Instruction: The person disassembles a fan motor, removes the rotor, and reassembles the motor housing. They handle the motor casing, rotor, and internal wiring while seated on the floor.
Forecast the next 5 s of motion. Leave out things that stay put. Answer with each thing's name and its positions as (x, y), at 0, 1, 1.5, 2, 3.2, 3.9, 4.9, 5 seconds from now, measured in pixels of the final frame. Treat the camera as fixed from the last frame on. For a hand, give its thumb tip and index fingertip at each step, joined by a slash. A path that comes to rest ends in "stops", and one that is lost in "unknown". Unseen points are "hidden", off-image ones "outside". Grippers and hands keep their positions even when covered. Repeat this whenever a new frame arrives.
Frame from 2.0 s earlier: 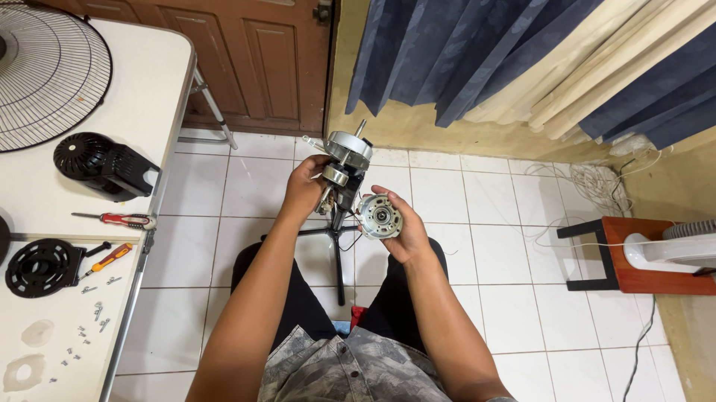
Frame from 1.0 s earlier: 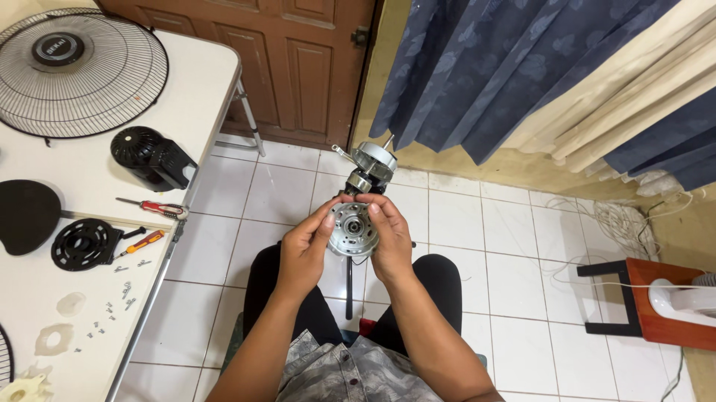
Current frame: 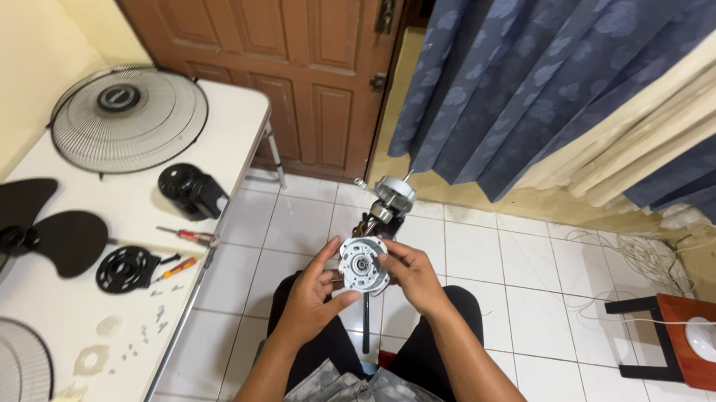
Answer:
round silver motor end cover: (362, 265) (234, 292) (217, 320) (148, 383) (126, 377) stops
fan motor assembly on black stand: (390, 201) (390, 201) (390, 201) (390, 201) (390, 201) (390, 201) (405, 192) (406, 193)
left hand: (356, 296)/(337, 241) (198, 302)/(234, 298) (216, 335)/(194, 319) (173, 389)/(108, 400) (235, 297)/(218, 283) (387, 235)/(372, 214) (384, 232)/(375, 226) (383, 231)/(375, 226)
right hand: (380, 254)/(371, 242) (251, 271)/(251, 279) (227, 297)/(214, 285) (189, 366)/(176, 350) (295, 267)/(289, 247) (445, 228)/(447, 212) (403, 218)/(428, 181) (399, 218)/(422, 183)

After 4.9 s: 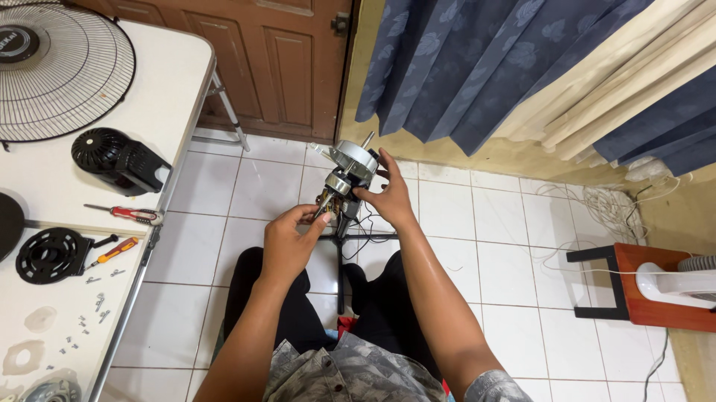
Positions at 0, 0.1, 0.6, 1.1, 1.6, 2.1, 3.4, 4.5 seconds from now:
fan motor assembly on black stand: (349, 170) (350, 170) (351, 173) (351, 166) (350, 167) (344, 168) (352, 163) (370, 143)
left hand: (328, 217)/(319, 209) (327, 215)/(319, 209) (321, 213)/(315, 209) (317, 221)/(310, 213) (331, 217)/(326, 205) (358, 197)/(350, 177) (359, 203)/(360, 186) (392, 192)/(371, 158)
right hand: (355, 194)/(381, 150) (352, 193)/(376, 152) (349, 192)/(356, 165) (349, 187)/(365, 171) (358, 203)/(364, 176) (357, 199)/(361, 179) (361, 203)/(375, 191) (370, 189)/(385, 193)

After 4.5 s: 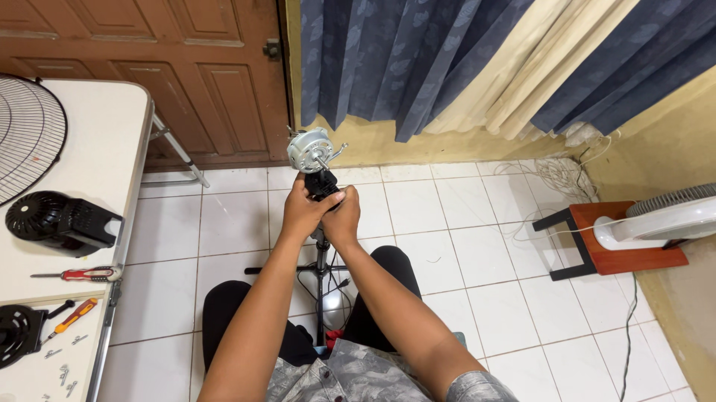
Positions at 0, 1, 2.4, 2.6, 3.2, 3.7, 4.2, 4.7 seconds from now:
fan motor assembly on black stand: (310, 153) (307, 155) (326, 156) (326, 156) (325, 156) (336, 157) stops
left hand: (341, 195)/(315, 167) (332, 201)/(303, 166) (344, 200)/(318, 169) (345, 203)/(318, 172) (342, 206)/(315, 173) (337, 165)/(333, 140) (334, 164)/(324, 139) (335, 179)/(341, 185)
right hand: (323, 197)/(338, 197) (310, 216)/(314, 188) (333, 221)/(342, 189) (351, 196)/(360, 183) (328, 173)/(336, 168) (340, 175)/(346, 173) (346, 190)/(353, 189) (342, 204)/(345, 190)

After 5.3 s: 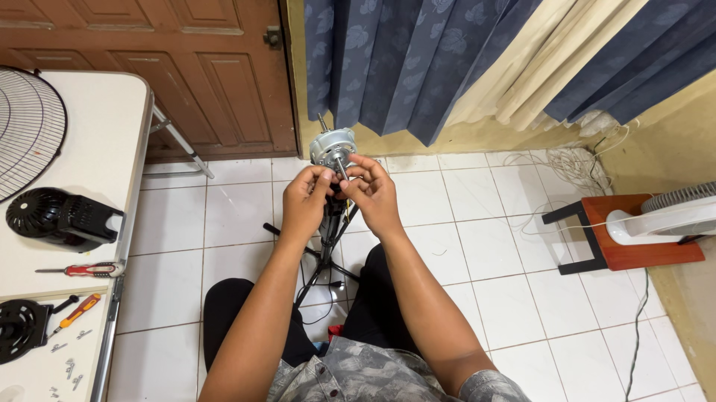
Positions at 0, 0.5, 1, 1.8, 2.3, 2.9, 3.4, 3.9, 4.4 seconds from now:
left hand: (329, 173)/(334, 177) (338, 176)/(339, 172) (327, 180)/(328, 173) (320, 183)/(300, 160) (311, 192)/(301, 171) (315, 177)/(304, 150) (327, 166)/(311, 135) (314, 159)/(314, 152) (309, 144)/(319, 141)
right hand: (346, 184)/(350, 162) (348, 182)/(347, 168) (352, 181)/(351, 167) (377, 188)/(372, 181) (372, 181)/(374, 167) (349, 166)/(352, 138) (352, 182)/(351, 162) (337, 201)/(339, 176) (391, 193)/(386, 189)

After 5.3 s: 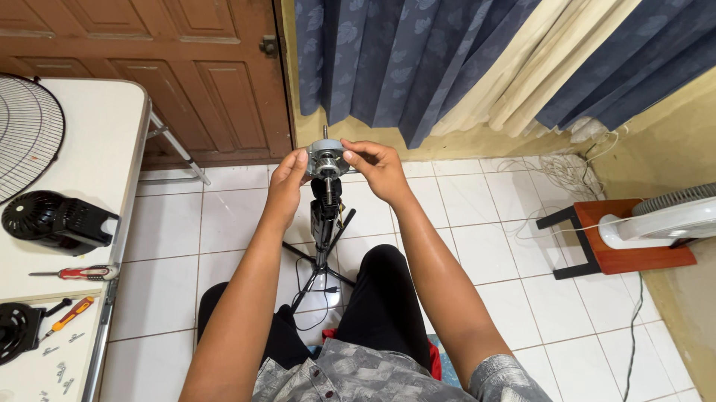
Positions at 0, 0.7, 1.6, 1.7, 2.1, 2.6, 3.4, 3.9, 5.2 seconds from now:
right hand: (346, 155)/(341, 144) (348, 157)/(343, 144) (349, 160)/(343, 141) (350, 160)/(343, 142) (349, 160)/(342, 143) (346, 161)/(341, 142) (337, 163)/(335, 142) (341, 137)/(328, 144) (350, 157)/(342, 144)

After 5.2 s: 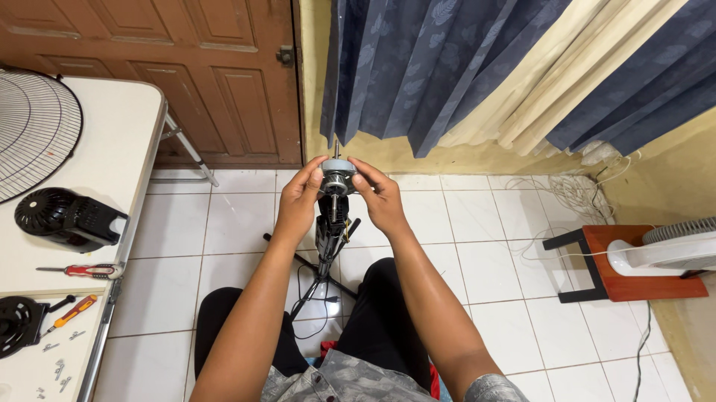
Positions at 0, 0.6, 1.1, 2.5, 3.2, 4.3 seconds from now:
left hand: (318, 171)/(328, 158) (314, 171)/(320, 155) (316, 182)/(314, 163) (325, 188)/(321, 173) (321, 187)/(314, 166) (259, 243)/(255, 223)
right hand: (357, 174)/(349, 160) (355, 170)/(346, 156) (356, 172)/(354, 156) (359, 191)/(361, 177) (361, 186)/(366, 168) (327, 249)/(326, 238)

